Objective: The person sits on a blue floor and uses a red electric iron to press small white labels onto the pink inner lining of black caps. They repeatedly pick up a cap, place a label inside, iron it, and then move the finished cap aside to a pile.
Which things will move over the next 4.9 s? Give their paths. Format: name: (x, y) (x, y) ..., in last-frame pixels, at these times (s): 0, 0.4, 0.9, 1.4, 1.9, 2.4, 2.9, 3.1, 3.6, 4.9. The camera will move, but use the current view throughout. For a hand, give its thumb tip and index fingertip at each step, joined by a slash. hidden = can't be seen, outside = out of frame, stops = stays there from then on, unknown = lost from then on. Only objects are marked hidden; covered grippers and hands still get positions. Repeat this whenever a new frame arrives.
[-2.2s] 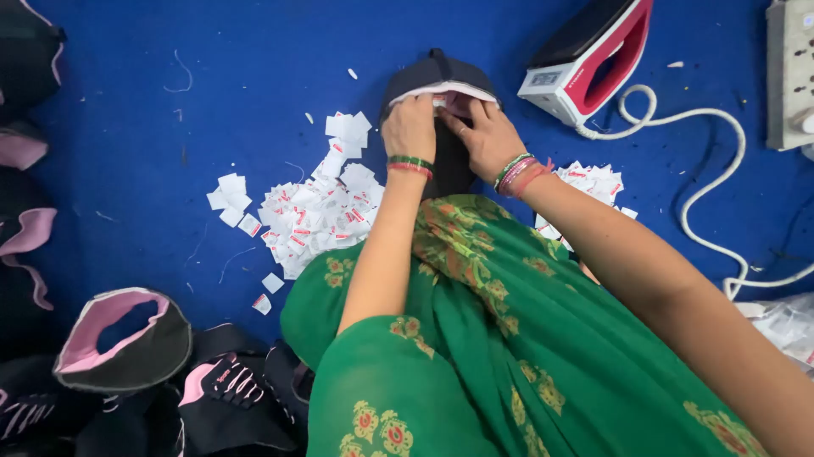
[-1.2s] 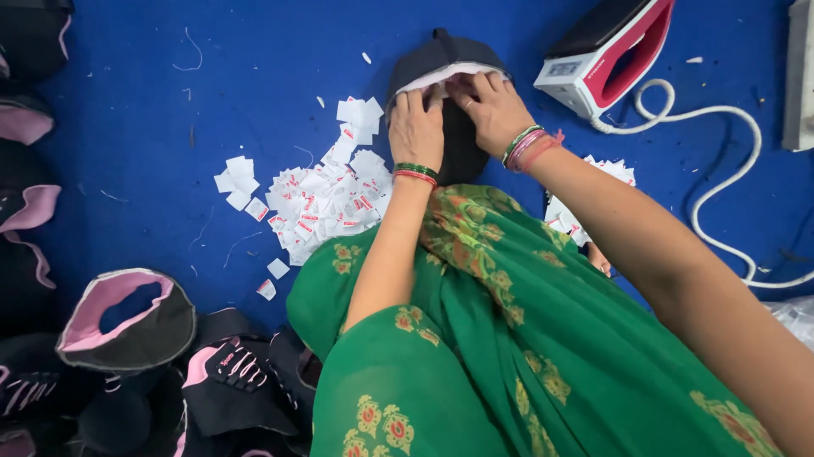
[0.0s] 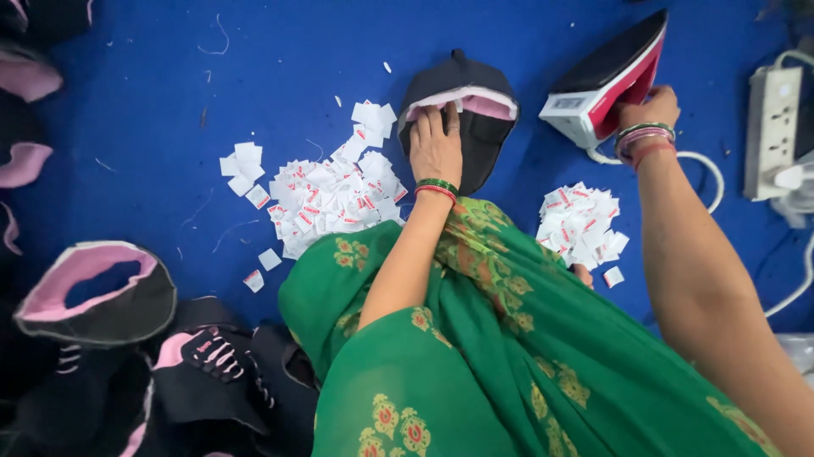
red and white electric iron: (610, 86) (599, 109) (500, 147) (521, 167) (508, 155) (515, 202) (494, 169) (484, 160) (515, 204) (494, 195)
black cap with pink lining: (459, 118) (463, 116) (461, 119) (467, 120) (469, 128) (467, 136) (465, 123) (465, 123) (468, 128) (464, 121)
left hand: (449, 132)/(446, 99) (451, 127)/(449, 94) (447, 136)/(452, 106) (444, 133)/(446, 99) (442, 120)/(440, 109) (433, 145)/(437, 111) (436, 138)/(423, 95) (435, 145)/(427, 96) (428, 154)/(432, 110) (420, 145)/(424, 107)
right hand: (621, 98)/(652, 85) (617, 87)/(645, 60) (481, 134)/(491, 101) (500, 142)/(510, 107) (483, 136)/(489, 106) (497, 182)/(497, 146) (479, 147)/(477, 109) (471, 135)/(475, 101) (497, 171)/(496, 134) (484, 134)/(496, 100)

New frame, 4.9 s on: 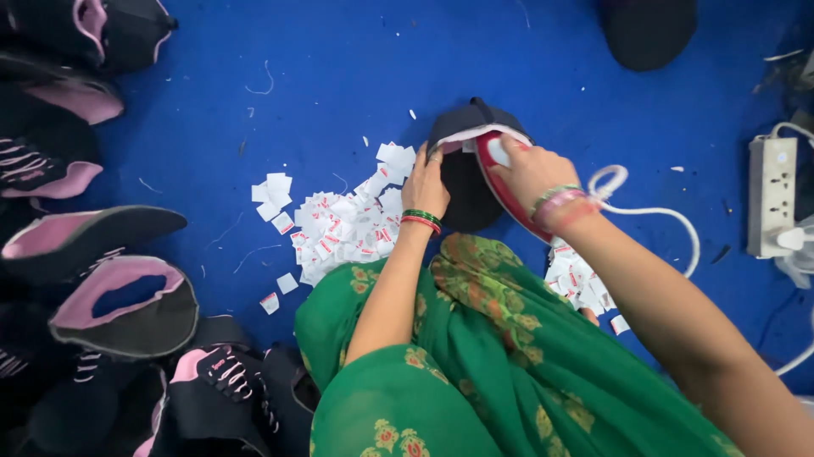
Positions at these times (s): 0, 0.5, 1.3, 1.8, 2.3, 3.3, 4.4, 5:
red and white electric iron: (519, 182) (516, 180) (615, 140) (607, 148) stops
black cap with pink lining: (476, 160) (477, 161) (480, 157) (504, 146) hidden hidden hidden hidden
black cap with pink lining: (89, 239) (89, 239) (89, 239) (89, 239) (8, 269) (486, 165) (501, 173) (506, 171)
small white label: (468, 146) (468, 146) (480, 137) (482, 133) hidden hidden hidden hidden
left hand: (435, 180)/(440, 146) (444, 178)/(460, 148) (470, 159)/(473, 153) (451, 159)/(442, 122) (98, 227)/(102, 220) (449, 203)/(451, 177) (458, 224)/(463, 196) (453, 217)/(458, 198)
right hand: (495, 168)/(506, 141) (494, 175)/(502, 148) (664, 111)/(643, 119) (532, 165)/(534, 138) outside (505, 203)/(504, 206) (569, 263)/(567, 252) (570, 242)/(577, 235)

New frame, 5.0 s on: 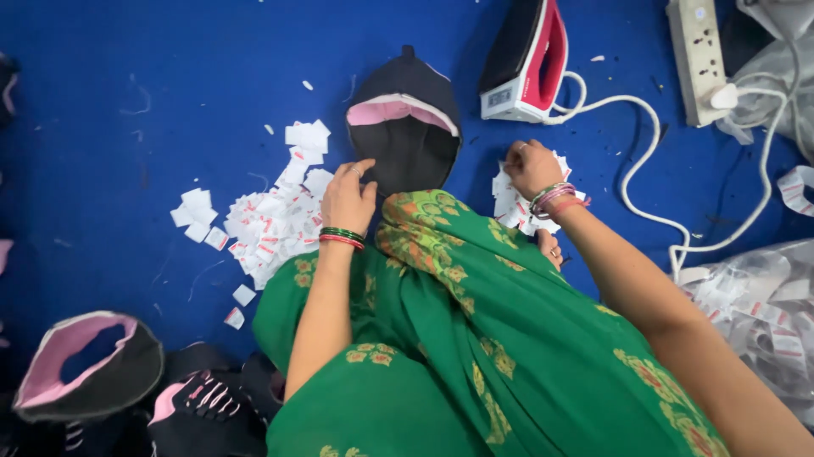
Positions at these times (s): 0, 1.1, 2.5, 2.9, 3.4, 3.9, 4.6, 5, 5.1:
red and white electric iron: (527, 63) (527, 63) (527, 63) (527, 63) (501, 67) (416, 128) (426, 140) (406, 128) (404, 137)
black cap with pink lining: (403, 124) (366, 131) (362, 125) (363, 119) (364, 122) (362, 120) (355, 123) (363, 117) (366, 120)
small white label: hidden (355, 129) (361, 108) (363, 108) (366, 108) (363, 108) stops
left hand: (373, 185)/(372, 163) (348, 124)/(346, 124) (363, 132)/(357, 104) (362, 133)/(357, 102) (361, 134)/(359, 103) (361, 136)/(362, 104) (354, 145)/(346, 123) (369, 147)/(329, 111) (372, 148)/(327, 111)
right hand: (506, 170)/(511, 161) (412, 146)/(383, 125) (402, 130)/(380, 110) (557, 34)/(562, 19) (505, 50)/(516, 12) (388, 130)/(388, 90) (400, 130)/(401, 91) (380, 119)/(380, 82) (383, 132)/(381, 97)

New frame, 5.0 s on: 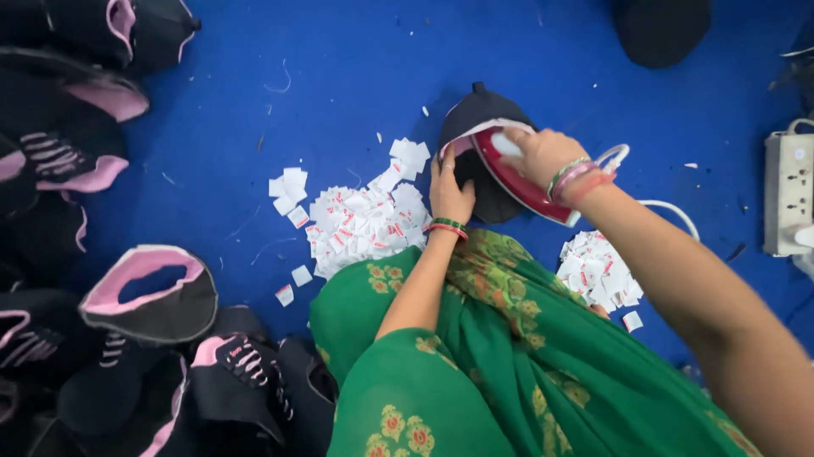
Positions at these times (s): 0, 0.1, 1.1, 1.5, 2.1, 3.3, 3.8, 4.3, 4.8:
red and white electric iron: (521, 171) (518, 178) (520, 187) (547, 197) (516, 187) (513, 180) (532, 182) (638, 139) (639, 129)
left hand: (472, 182)/(451, 142) (473, 183)/(449, 141) (463, 191)/(465, 146) (462, 190)/(463, 148) (466, 194)/(464, 150) (459, 186)/(460, 152) (465, 183)/(465, 143) (497, 180)/(494, 149) (502, 150)/(498, 145)
right hand: (501, 157)/(508, 130) (500, 169)/(506, 141) (499, 168)/(511, 138) (523, 176)/(541, 149) (496, 176)/(505, 146) (495, 165)/(510, 138) (514, 174)/(525, 145) (633, 113)/(663, 98) (681, 117)/(676, 128)

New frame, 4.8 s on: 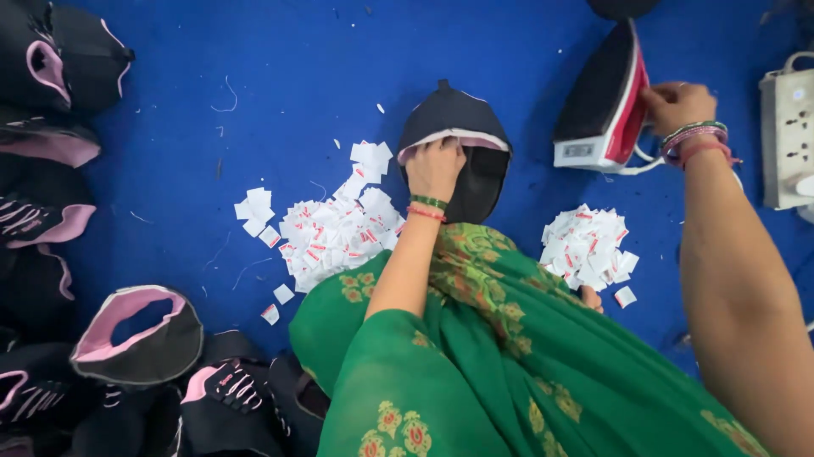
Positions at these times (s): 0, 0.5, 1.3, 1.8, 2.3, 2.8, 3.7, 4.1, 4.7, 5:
red and white electric iron: (605, 102) (590, 120) stops
black cap with pink lining: (455, 152) (434, 154) hidden hidden hidden hidden hidden hidden hidden hidden
black cap with pink lining: (137, 334) (137, 334) (62, 312) (427, 157) (457, 167) (452, 177) (442, 173) (453, 163) stops
small white label: hidden hidden hidden hidden hidden hidden (448, 151) (450, 154) (453, 159) (454, 186)
left hand: (459, 147)/(455, 141) (410, 164)/(394, 141) (50, 315)/(43, 303) (436, 232)/(450, 226) (279, 199)/(280, 187) (347, 199)/(332, 199) (422, 196)/(426, 183) (463, 145)/(464, 138) (447, 159)/(450, 151) (446, 186)/(446, 184)
right hand: (648, 86)/(644, 97) (472, 173)/(509, 133) (462, 108)/(457, 113) (469, 165)/(462, 144) (483, 192)/(484, 182) (454, 210)/(451, 163) (467, 196)/(461, 183) (481, 180)/(470, 163) (473, 174)/(470, 165) (463, 181)/(462, 182)

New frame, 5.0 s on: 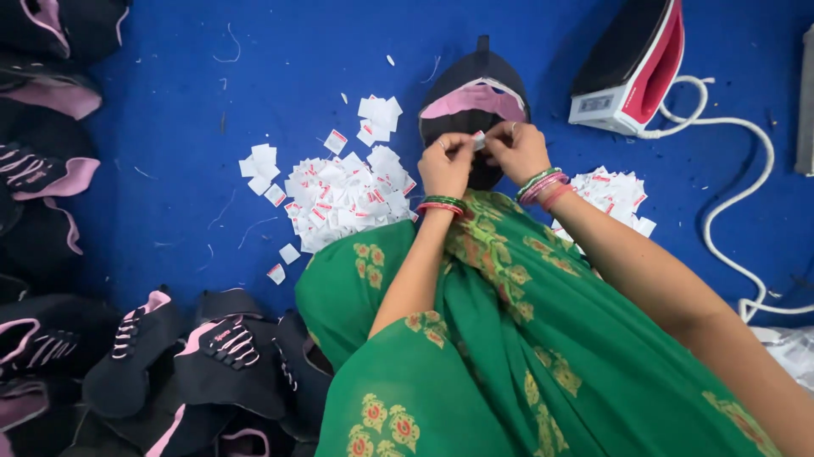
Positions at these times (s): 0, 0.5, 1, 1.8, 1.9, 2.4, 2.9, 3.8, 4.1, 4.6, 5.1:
red and white electric iron: (631, 70) (631, 70) (631, 70) (631, 70) (631, 70) (628, 90) (523, 140) (522, 129) (530, 150) (507, 136) (507, 139)
small white label: (478, 141) (472, 106) (469, 101) (472, 92) (474, 96) (477, 101) hidden hidden (466, 100) hidden hidden
left hand: (469, 141)/(469, 140) (461, 99)/(459, 99) (455, 133)/(464, 104) (459, 122)/(461, 91) (461, 125)/(464, 95) (463, 131)/(466, 102) (466, 132)/(466, 101) (470, 139)/(472, 116) (457, 154)/(427, 112) (462, 156)/(435, 110) (463, 156)/(434, 109)
right hand: (488, 137)/(486, 138) (495, 147)/(487, 114) (494, 134)/(475, 103) (619, 87)/(609, 62) (703, 76)/(713, 42) (646, 68)/(670, 33) (496, 141)/(510, 100) (501, 115)/(518, 78) (504, 139)/(517, 93) (483, 132)/(493, 92) (485, 137)/(497, 97)

